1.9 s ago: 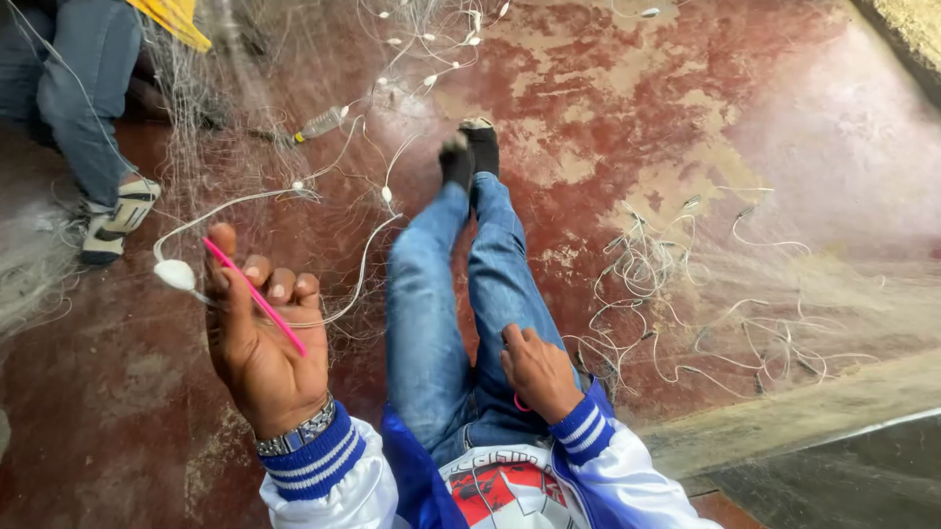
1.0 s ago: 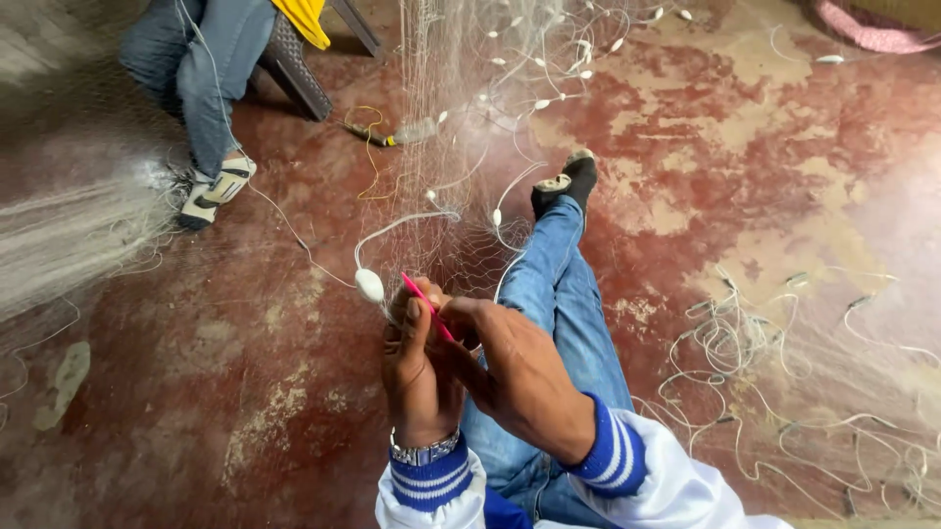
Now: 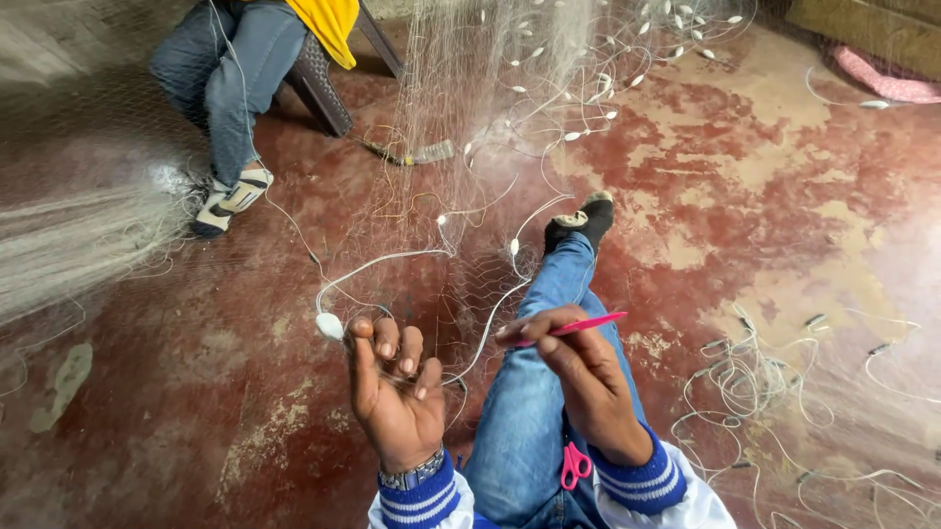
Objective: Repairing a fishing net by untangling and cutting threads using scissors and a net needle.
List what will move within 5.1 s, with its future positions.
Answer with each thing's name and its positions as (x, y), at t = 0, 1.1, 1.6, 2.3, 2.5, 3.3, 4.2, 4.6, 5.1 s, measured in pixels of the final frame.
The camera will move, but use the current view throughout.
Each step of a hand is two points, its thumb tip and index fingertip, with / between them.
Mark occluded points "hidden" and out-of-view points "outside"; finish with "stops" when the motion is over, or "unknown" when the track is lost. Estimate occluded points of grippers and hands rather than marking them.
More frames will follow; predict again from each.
pink net needle: (569, 328) (816, 383) (722, 383) (655, 387) (647, 389) (645, 396) (538, 324) (531, 331) (491, 370)
fishing net with white floats: (370, 312) (502, 253) (483, 246) (471, 257) (468, 264) (474, 260) (404, 304) (423, 301) (444, 305)
left hand: (364, 338)/(367, 336) (521, 291)/(538, 297) (463, 256)/(475, 263) (441, 277)/(462, 300) (435, 281)/(458, 298) (466, 273)/(481, 266) (442, 340)/(423, 336) (479, 347)/(437, 329) (491, 357)/(461, 329)
right hand: (547, 341)/(526, 337) (752, 380)/(732, 379) (675, 370)/(659, 371) (625, 376)/(612, 366) (618, 380)/(605, 366) (618, 386)/(610, 373) (558, 329)/(553, 307) (548, 332)/(543, 315) (508, 393)/(480, 355)

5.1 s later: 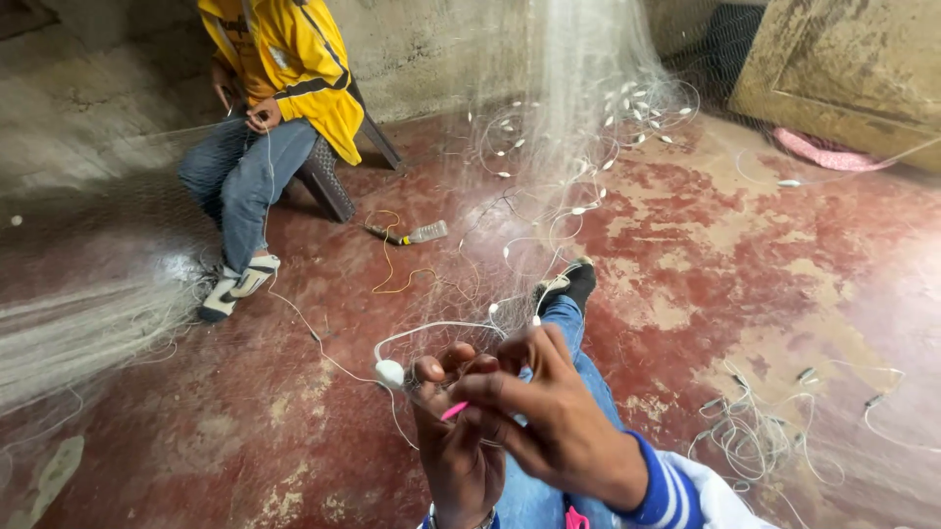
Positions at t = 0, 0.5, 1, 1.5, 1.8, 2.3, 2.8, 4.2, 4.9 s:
pink net needle: (459, 408) (480, 468) (506, 348) (471, 374) (576, 396) (572, 451) (584, 425) (478, 478) (511, 317)
fishing net with white floats: (423, 360) (416, 378) (421, 351) (423, 345) (416, 342) (411, 346) (412, 355) (428, 339) (423, 338)
left hand: (464, 404)/(439, 381) (467, 383)/(419, 380) (449, 370)/(422, 367) (472, 373)/(442, 367) (470, 365)/(438, 369) (475, 376)/(437, 374) (501, 390)/(450, 389) (484, 376)/(452, 373) (471, 370)/(451, 380)
right hand: (473, 427)/(450, 396) (458, 501)/(447, 510) (517, 354)/(503, 340) (491, 395)/(478, 348) (572, 405)/(538, 395) (577, 458)/(541, 447) (586, 435)/(555, 435) (479, 493)/(455, 489) (522, 322)/(512, 304)

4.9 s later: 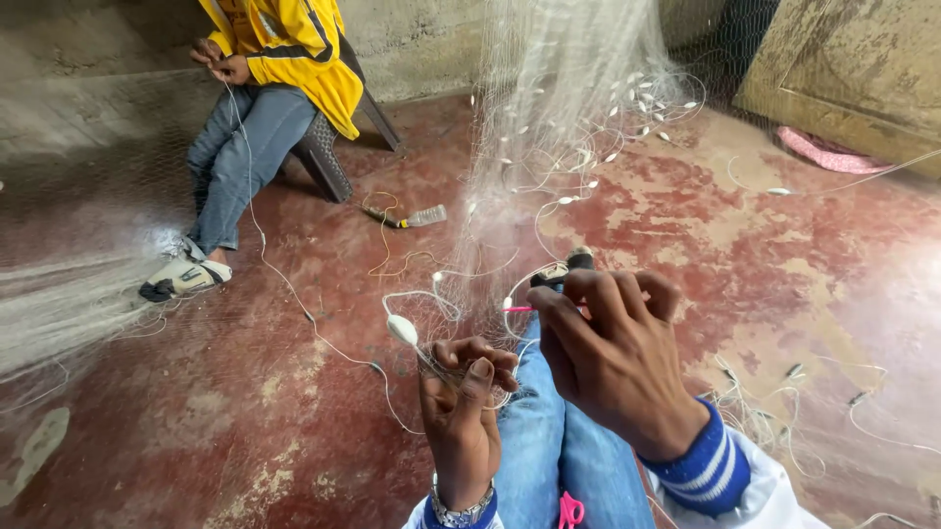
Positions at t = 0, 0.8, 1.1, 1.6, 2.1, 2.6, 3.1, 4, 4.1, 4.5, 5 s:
pink net needle: (529, 309) (462, 482) (496, 469) (499, 474) (528, 329) (497, 395) (502, 457) (533, 321) (529, 322) (513, 325) (518, 325)
fishing net with white floats: (432, 326) (463, 314) (465, 309) (471, 308) (457, 313) (461, 314) (454, 315) (462, 294) (460, 294) (460, 298) (468, 299)
left hand: (481, 361)/(460, 370) (483, 355)/(467, 355) (498, 357)/(470, 354) (502, 358)/(478, 357) (495, 354)/(465, 357) (505, 355)/(472, 356) (505, 357)/(465, 360) (480, 323)/(478, 330) (477, 325)/(473, 320) (480, 326)/(472, 320) (493, 328)/(484, 323)
right hand: (540, 313)/(531, 295) (490, 463)/(464, 454) (518, 463)/(488, 446) (521, 467)/(489, 455) (545, 343)/(533, 322) (488, 420)/(467, 408) (509, 460)/(491, 441) (557, 323)/(523, 311) (540, 324)/(522, 309) (529, 332)/(519, 304) (530, 334)/(524, 292)

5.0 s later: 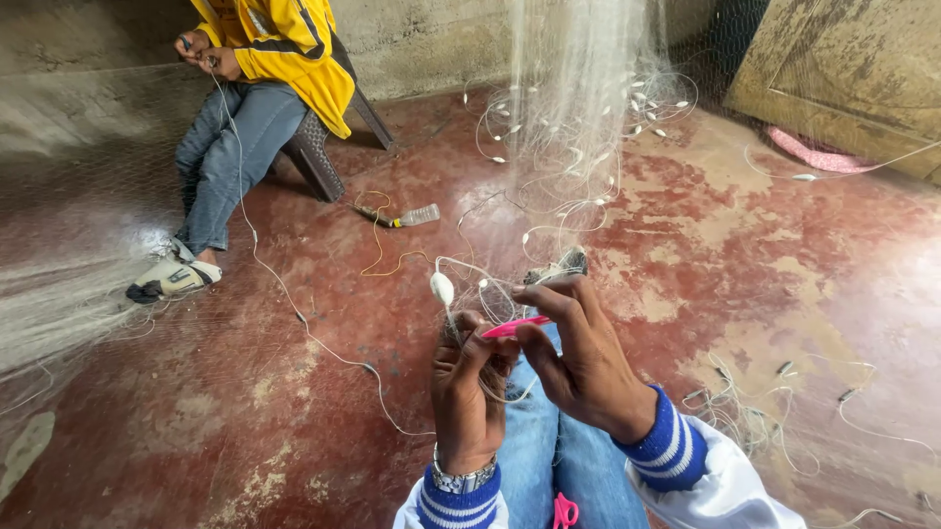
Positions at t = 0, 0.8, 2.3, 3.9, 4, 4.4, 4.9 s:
pink net needle: (513, 326) (630, 386) (517, 364) hidden hidden (469, 352) (496, 373)
fishing net with white floats: (463, 300) (469, 303) (424, 328) (401, 337) (398, 337) (400, 329) (423, 322)
left hand: (488, 329)/(479, 324) (494, 332)/(494, 337) (417, 352)/(426, 350) (463, 363)/(420, 351) (467, 353)/(420, 351) (434, 354)/(412, 352) (451, 352)/(435, 346)
right hand: (525, 335)/(519, 292) (625, 406)/(621, 375) (535, 369)/(519, 352) unknown

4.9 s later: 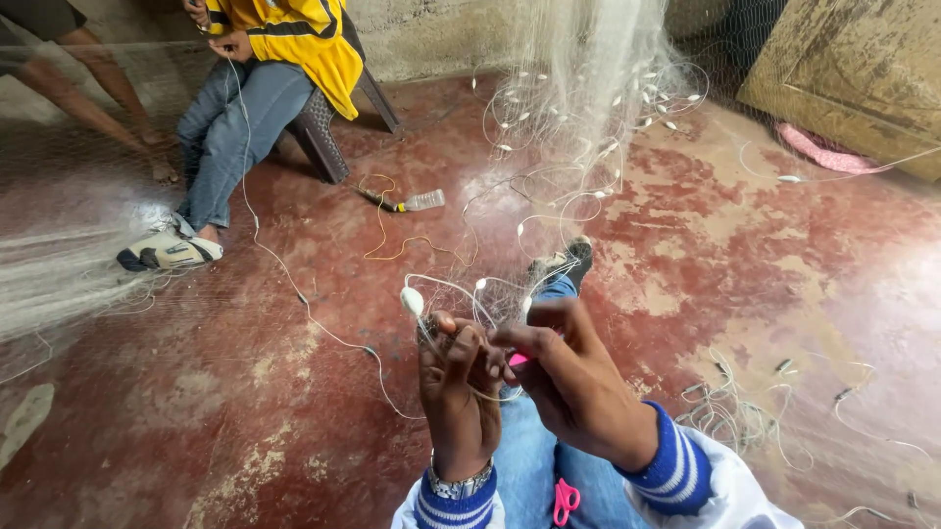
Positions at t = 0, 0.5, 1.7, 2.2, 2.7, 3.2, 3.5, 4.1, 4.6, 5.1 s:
pink net needle: (519, 359) (749, 421) (558, 407) (516, 338) (760, 434) (583, 495) (525, 378) (456, 399) (434, 402) (432, 396)
pink-handled scissors: (565, 501) (565, 501) (565, 501) (565, 501) (565, 501) (565, 501) (565, 501) (565, 501) (546, 520) (538, 519)
fishing net with white floats: (441, 306) (420, 313) (442, 304) (454, 301) (470, 299) (470, 298) (495, 308) (446, 313) (411, 333) (406, 336)
left hand: (469, 336)/(453, 330) (487, 346)/(446, 339) (467, 332)/(453, 325) (471, 335)/(461, 331) (484, 334)/(483, 322) (485, 347)/(473, 339) (499, 382)/(509, 366) (427, 358)/(437, 362) (395, 367)/(406, 364) (390, 367)/(400, 365)
right hand: (517, 366)/(499, 331) (746, 435)/(698, 417) (559, 408)/(562, 399) (523, 350)/(522, 327) (747, 445)/(726, 417) (589, 503)/(575, 511) (531, 400)/(537, 376) (559, 515)/(549, 490) (559, 520)/(561, 506) (606, 517)/(604, 482)

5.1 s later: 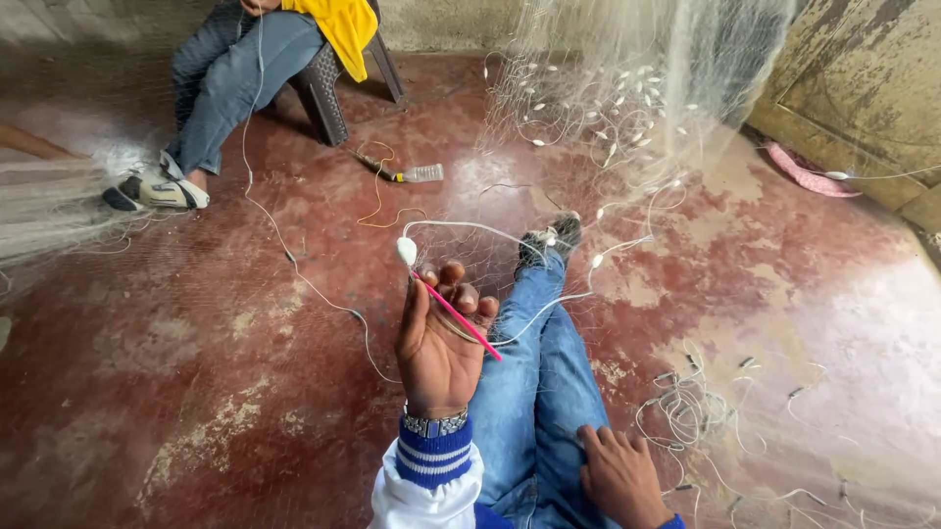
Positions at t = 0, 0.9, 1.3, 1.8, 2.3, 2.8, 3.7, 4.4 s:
pink net needle: (457, 316) (465, 318) (486, 330) (477, 321) (456, 317) (488, 332) (500, 316) (564, 306)
pink-handled scissors: (555, 421) (596, 320) (555, 317) (569, 323) (577, 319) (586, 315) (642, 326) hidden
fishing net with white floats: (438, 259) (429, 265) (451, 270) (442, 271) (425, 265) (455, 269) (471, 258) (462, 234)
left hand: (419, 287)/(431, 284) (422, 296)/(434, 292) (445, 297)/(459, 293) (437, 299)/(452, 291) (420, 293)/(429, 283) (454, 303)/(466, 296) (471, 295)/(483, 285) (441, 260)/(453, 253)
right hand: (583, 468)/(584, 437) (557, 312)/(553, 301) (522, 310)/(525, 300) (539, 315)/(532, 305) (725, 289)/(734, 301) (543, 324)/(540, 301) (541, 330)/(542, 306) (548, 316)/(535, 295)

